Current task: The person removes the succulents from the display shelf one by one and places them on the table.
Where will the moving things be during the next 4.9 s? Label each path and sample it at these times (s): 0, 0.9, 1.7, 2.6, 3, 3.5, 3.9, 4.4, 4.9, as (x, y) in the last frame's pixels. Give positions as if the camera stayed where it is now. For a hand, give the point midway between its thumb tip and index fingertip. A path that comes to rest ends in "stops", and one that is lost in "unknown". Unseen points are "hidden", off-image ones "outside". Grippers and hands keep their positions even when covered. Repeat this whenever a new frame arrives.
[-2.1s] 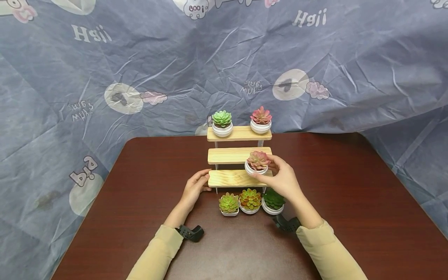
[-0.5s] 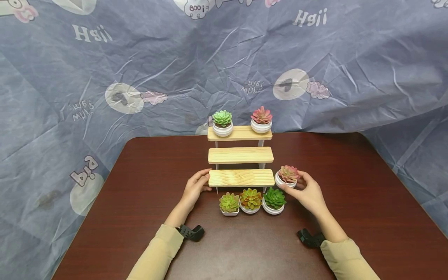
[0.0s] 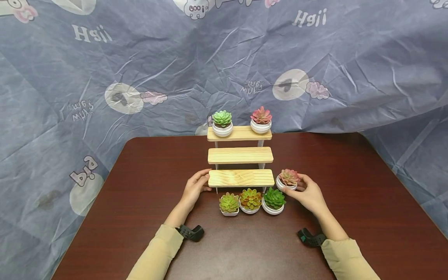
right hand: (294, 182) (293, 183) (290, 172) (282, 143) (279, 133) (274, 125) (270, 120) (267, 121) (268, 124)

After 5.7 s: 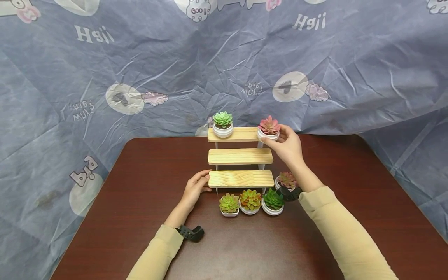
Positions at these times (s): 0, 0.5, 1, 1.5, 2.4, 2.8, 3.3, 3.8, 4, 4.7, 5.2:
pink-red succulent in white pot: (269, 129) (276, 134) (284, 143) (292, 151) (305, 162) (310, 167) (312, 173) (311, 178) (309, 179) stops
right hand: (275, 132) (281, 137) (289, 145) (298, 153) (311, 164) (315, 169) (318, 175) (317, 180) stops

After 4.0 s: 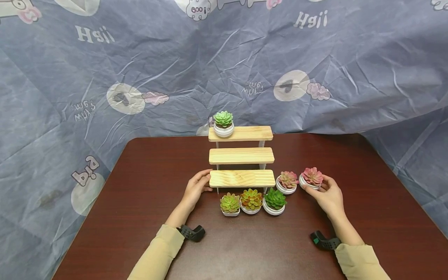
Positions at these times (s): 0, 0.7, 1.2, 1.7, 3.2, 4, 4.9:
right hand: (318, 181) (316, 181) (316, 179) (314, 169) (278, 143) (256, 139) (243, 133)

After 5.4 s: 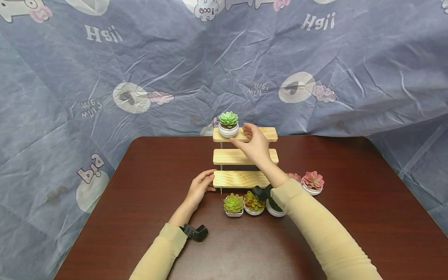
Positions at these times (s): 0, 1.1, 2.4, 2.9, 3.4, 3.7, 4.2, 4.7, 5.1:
light green succulent in white pot: (228, 124) (229, 124) (242, 127) (255, 130) (270, 137) (277, 142) (292, 150) (306, 158) (318, 161)
right hand: (242, 131) (235, 126) (247, 130) (260, 135) (275, 141) (282, 146) (297, 154) (311, 161) (323, 166)

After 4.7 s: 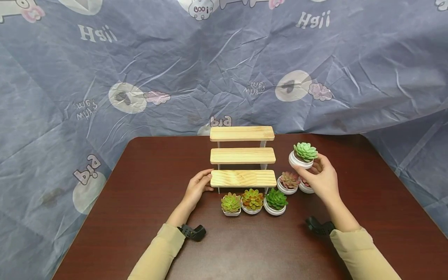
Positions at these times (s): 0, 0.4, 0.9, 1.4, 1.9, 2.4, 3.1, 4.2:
light green succulent in white pot: (303, 156) (315, 160) (329, 165) (339, 170) (340, 176) (336, 180) (333, 181) (333, 182)
right hand: (308, 160) (320, 164) (333, 169) (343, 175) (345, 181) (342, 183) (339, 185) (346, 181)

